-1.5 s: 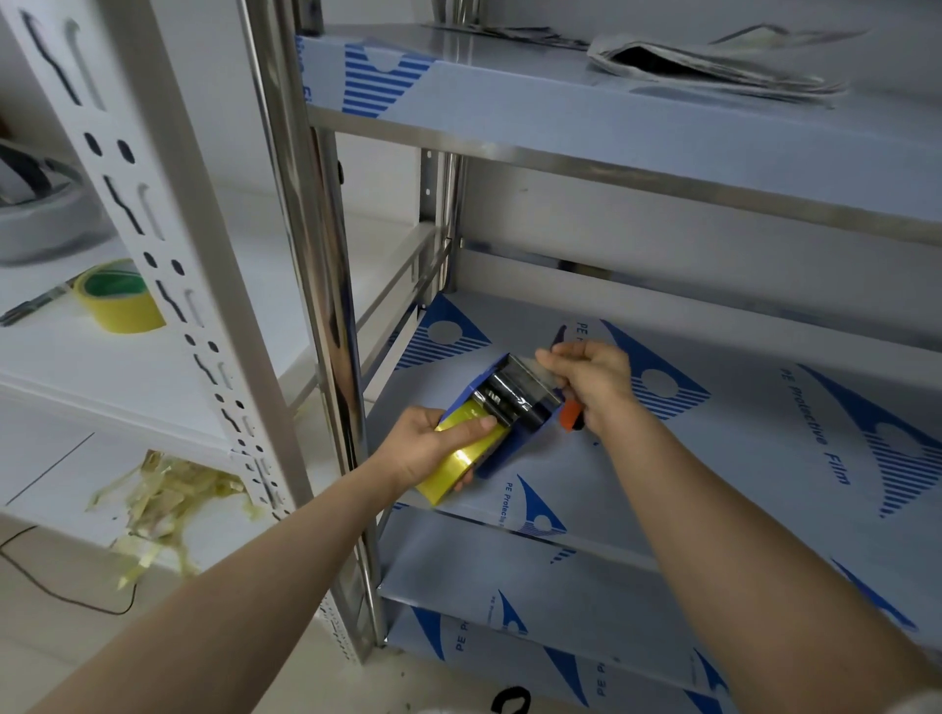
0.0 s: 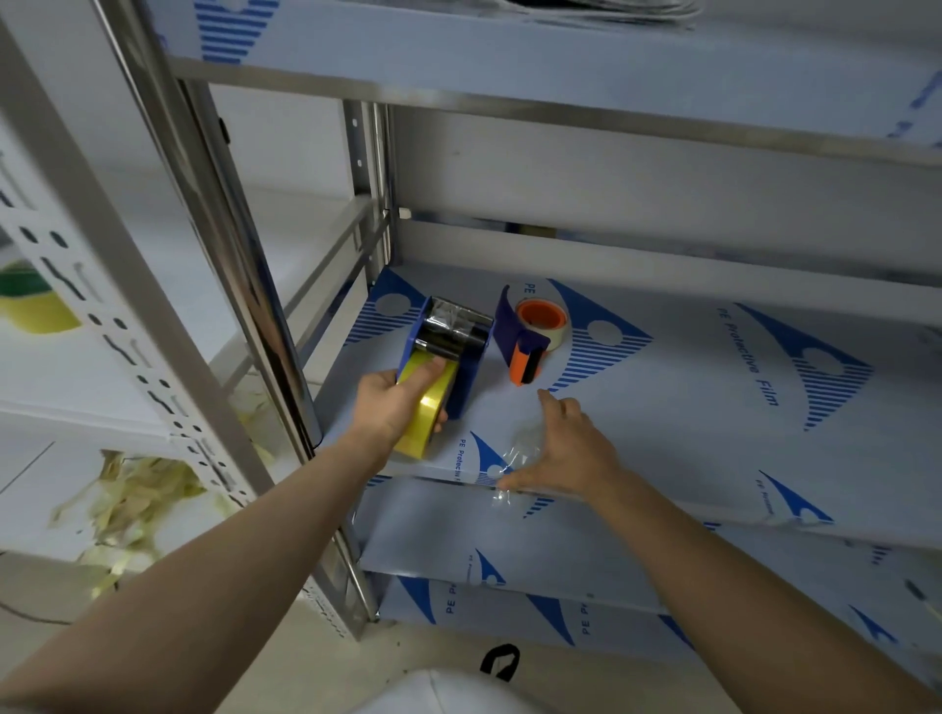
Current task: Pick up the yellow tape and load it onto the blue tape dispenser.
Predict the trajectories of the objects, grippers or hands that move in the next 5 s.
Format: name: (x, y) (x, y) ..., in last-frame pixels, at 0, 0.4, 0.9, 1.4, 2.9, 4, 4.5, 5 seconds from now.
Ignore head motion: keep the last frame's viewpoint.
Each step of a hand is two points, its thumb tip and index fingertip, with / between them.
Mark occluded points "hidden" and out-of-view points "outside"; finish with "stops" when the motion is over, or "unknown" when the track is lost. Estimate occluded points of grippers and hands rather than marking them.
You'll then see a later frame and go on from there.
blue tape dispenser with yellow tape: (439, 374) (439, 374) (443, 383) (438, 382) (448, 382) (444, 379) (450, 373) (463, 369)
left hand: (445, 359)/(436, 382) (444, 363)/(435, 385) (453, 371)/(447, 397) (450, 371)/(444, 396) (478, 359)/(463, 387) (419, 321)/(437, 359) (422, 314)/(437, 357) (445, 316)/(468, 347)
right hand: (497, 482)/(539, 391) (503, 491)/(503, 442) (466, 321)/(473, 289) (452, 314)/(460, 310) (474, 334)/(481, 338) (471, 291)/(479, 294) (461, 292)/(472, 293) (491, 260)/(497, 266)

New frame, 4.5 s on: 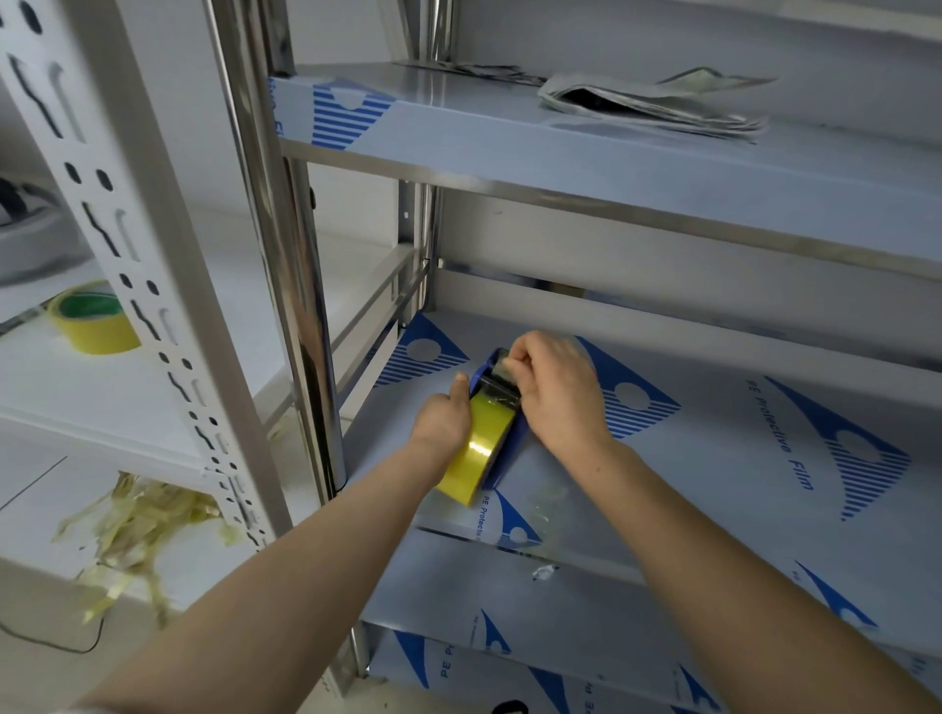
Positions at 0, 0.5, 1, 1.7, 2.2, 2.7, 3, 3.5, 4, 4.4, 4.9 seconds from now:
blue tape dispenser with yellow tape: (484, 431) (497, 427) (495, 439) (484, 423) (475, 430) (460, 426) (462, 428) (464, 432) (467, 439) (466, 435) (460, 435)
left hand: (460, 368)/(470, 411) (484, 373)/(504, 406) (474, 375)/(497, 413) (533, 413)/(501, 437) (498, 412)/(478, 439) (486, 408)/(463, 433) (487, 408)/(464, 434) (484, 425)/(467, 445) (488, 433)/(470, 452) (488, 420)/(472, 440) (480, 417)/(466, 437)
right hand: (505, 354)/(514, 355) (535, 324)/(540, 330) (521, 329)/(524, 336) (527, 314)/(532, 316) (510, 326)/(521, 330) (485, 319)/(500, 314) (502, 317)/(513, 313) (494, 352)/(504, 361) (520, 372)/(518, 368) (492, 348)/(484, 348) (500, 361)/(492, 378)

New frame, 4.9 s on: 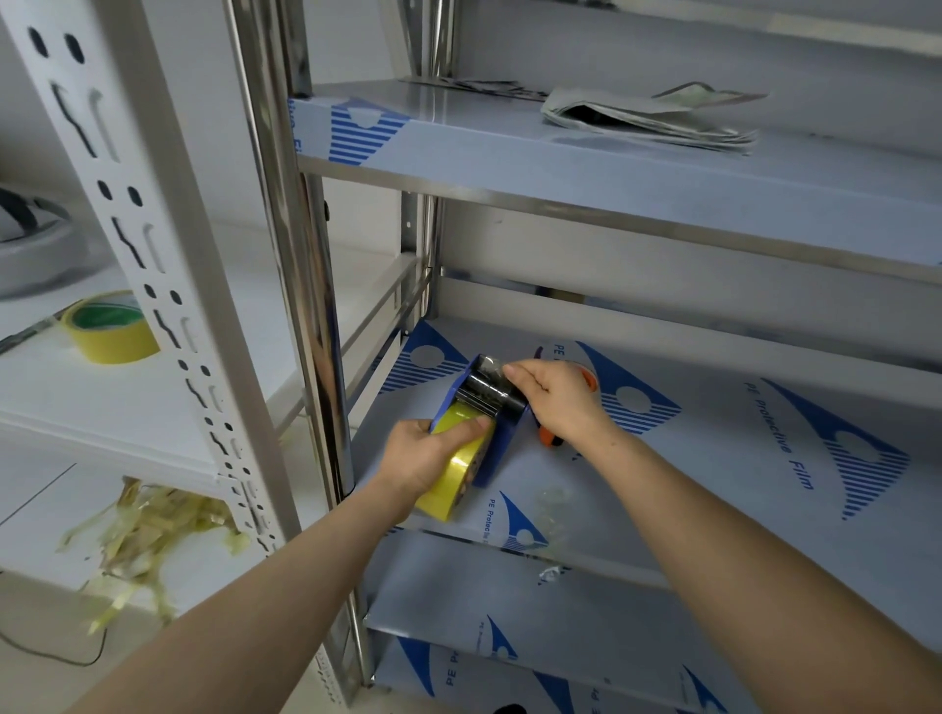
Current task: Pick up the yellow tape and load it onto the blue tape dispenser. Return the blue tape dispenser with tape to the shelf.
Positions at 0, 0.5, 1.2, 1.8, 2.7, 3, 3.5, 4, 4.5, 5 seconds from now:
blue tape dispenser with yellow tape: (468, 437) (474, 438) (470, 429) (474, 404) stops
orange tape dispenser: (549, 431) (549, 431) (549, 431) (549, 431) (549, 431) (549, 431) (568, 382) (621, 428) (598, 445) (613, 437)
white tape roll: hidden hidden hidden (575, 383) (575, 383) (575, 383) (575, 376) (617, 433) (611, 433) (647, 425)
left hand: (487, 420)/(473, 439) (502, 419)/(484, 441) (489, 412)/(475, 431) (450, 361)/(493, 380) (460, 421)/(436, 418) (458, 419)/(431, 418) (550, 405)/(564, 371) (614, 480)/(591, 432) (581, 477)/(570, 413) (601, 447)/(593, 409)
right hand: (506, 365)/(497, 382) (499, 351)/(495, 373) (499, 351)/(496, 380) (492, 411)/(491, 410) (482, 421)/(503, 404) (480, 412)/(514, 410) (566, 392)/(566, 379) (605, 451)/(605, 453) (607, 447)/(604, 439) (656, 443)/(640, 423)

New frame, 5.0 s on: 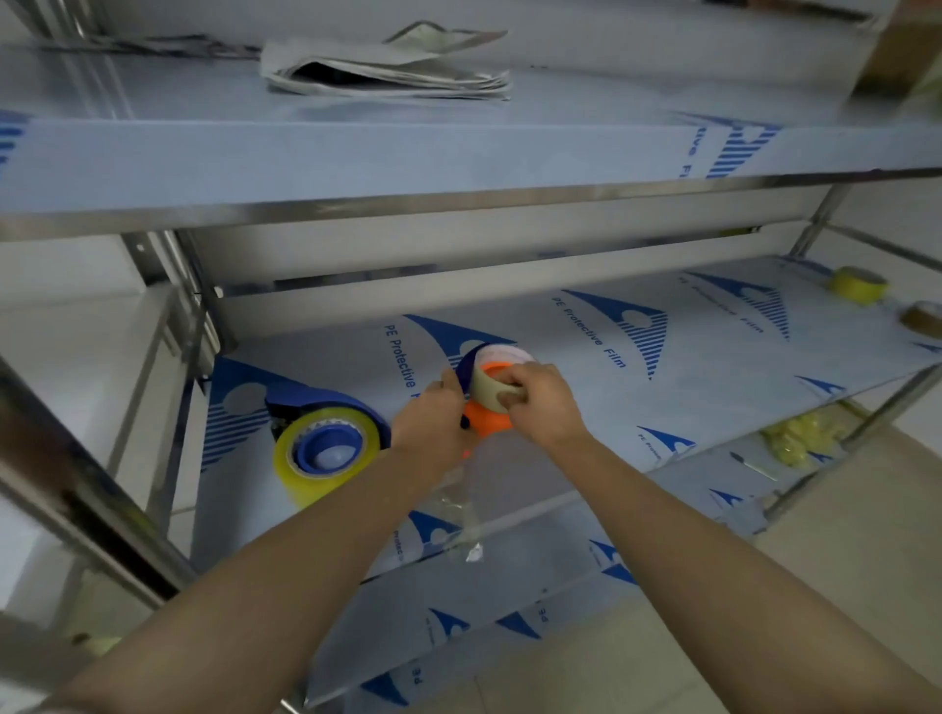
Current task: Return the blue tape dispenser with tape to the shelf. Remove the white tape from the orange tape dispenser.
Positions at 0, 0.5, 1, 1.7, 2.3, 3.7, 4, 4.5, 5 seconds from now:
orange tape dispenser: (481, 409) (458, 383) (425, 397) (440, 412) stops
white tape roll: (500, 377) (512, 384) (533, 381) (855, 387) outside outside outside (933, 273) outside
yellow tape roll: (858, 286) (858, 286) (858, 286) (858, 286) (858, 286) (866, 289) (865, 277) (884, 270) (887, 290)
left hand: (471, 417)/(449, 383) (447, 417)/(418, 367) (505, 386)/(496, 337) (762, 388)/(758, 369) outside (874, 296)/(854, 283) (874, 283)/(851, 273) (878, 279)/(875, 285) (897, 296)/(872, 294)
right hand: (516, 392)/(495, 379) (514, 406)/(514, 395) (539, 396)/(535, 382) (857, 395)/(838, 377) outside outside/(938, 261) (938, 265)/(920, 267) (896, 284)/(900, 287) (872, 277)/(855, 291)

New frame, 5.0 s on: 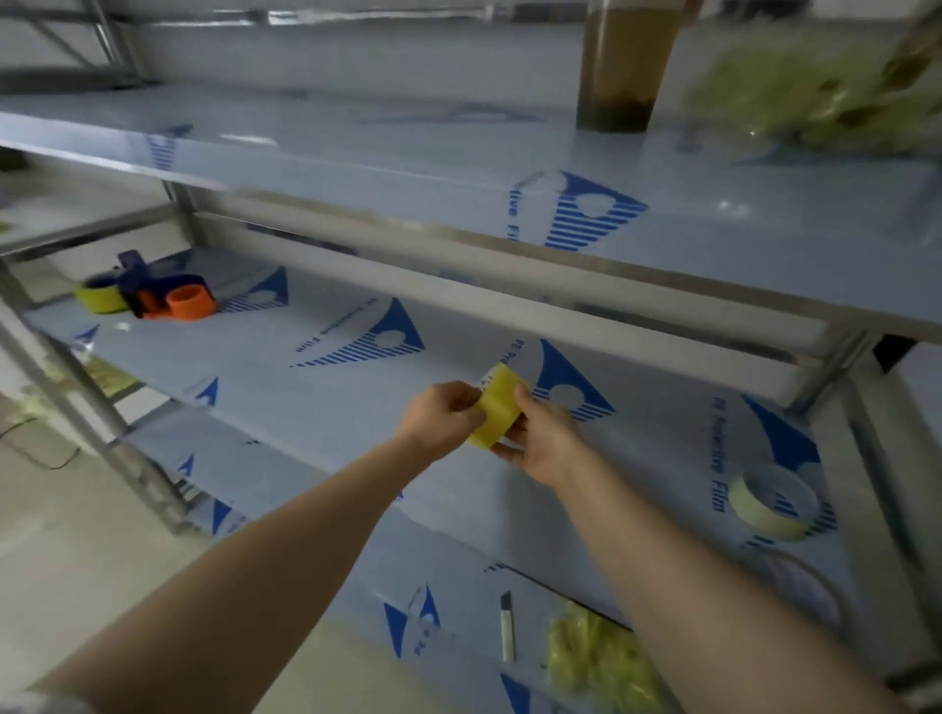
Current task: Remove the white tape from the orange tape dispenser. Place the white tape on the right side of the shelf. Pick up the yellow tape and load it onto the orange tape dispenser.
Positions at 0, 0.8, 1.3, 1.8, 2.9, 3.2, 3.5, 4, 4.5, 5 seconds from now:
orange tape dispenser: (171, 296) (171, 296) (171, 296) (171, 296) (180, 299) (175, 278) (158, 271) (148, 267) (157, 266) (170, 277)
yellow tape roll: (496, 406) (143, 361) (101, 280) (120, 255) (194, 307) (192, 311) (190, 316) (190, 316) (199, 317) (188, 285)
left hand: (478, 414)/(483, 402) (38, 401)/(55, 380) (21, 307)/(33, 298) (52, 287)/(64, 286) (155, 273)/(164, 282) (150, 254)/(162, 254) (142, 246)/(157, 241) (105, 249)/(131, 260) (138, 248)/(146, 263) (154, 264)/(152, 278)
right hand: (513, 386)/(495, 397) (126, 362)/(152, 354) (90, 279)/(113, 278) (112, 248)/(134, 253) (176, 301)/(198, 301) (167, 315)/(184, 317) (128, 257)/(164, 264) (153, 263)/(172, 260) (175, 325)/(195, 319) (174, 277)/(194, 273)

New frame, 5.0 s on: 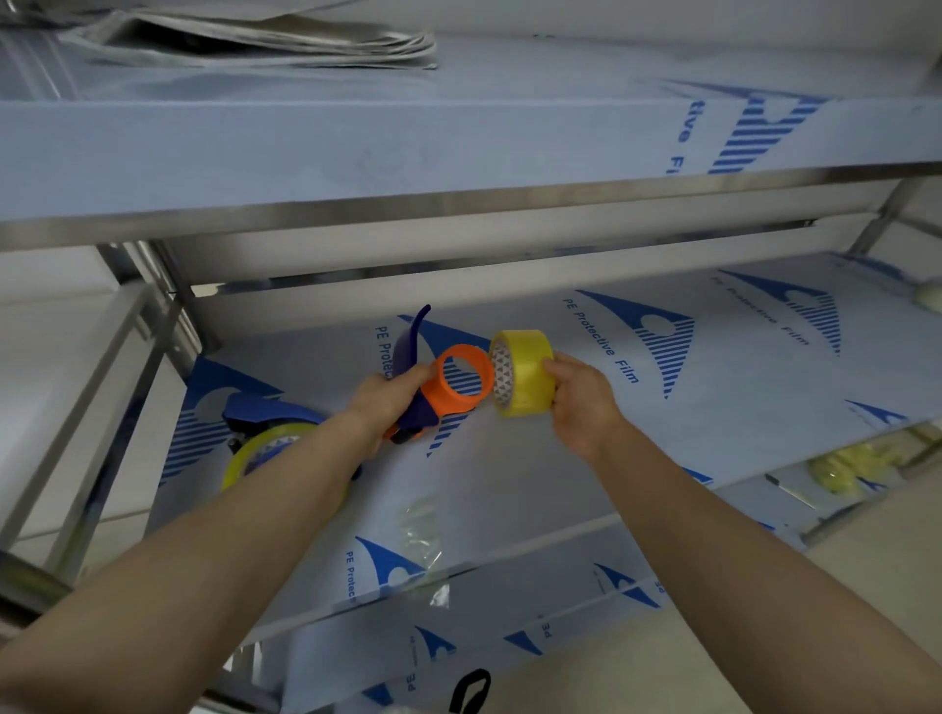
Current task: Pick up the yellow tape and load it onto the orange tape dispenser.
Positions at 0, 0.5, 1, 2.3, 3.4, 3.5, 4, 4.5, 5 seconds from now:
orange tape dispenser: (440, 384) (438, 381) (429, 387) (426, 342) (409, 352) (410, 353) (400, 351) (394, 343) (396, 329)
yellow tape roll: (523, 372) (489, 348) (481, 374) (441, 409) (419, 409) (418, 411) (408, 411) (410, 405) (413, 394)
left hand: (436, 373)/(420, 400) (446, 336)/(429, 387) (444, 339)/(429, 372) (447, 380)/(452, 371) (406, 378)/(416, 382) (405, 373)/(414, 384) (399, 401)/(420, 380) (419, 424)/(416, 386) (425, 419)/(412, 371)
right hand: (541, 365)/(528, 350) (483, 370)/(475, 340) (481, 354)/(495, 310) (451, 396)/(445, 419) (429, 410)/(442, 367) (423, 421)/(429, 362) (415, 397)/(423, 371) (428, 395)/(443, 394) (436, 389)/(440, 394)

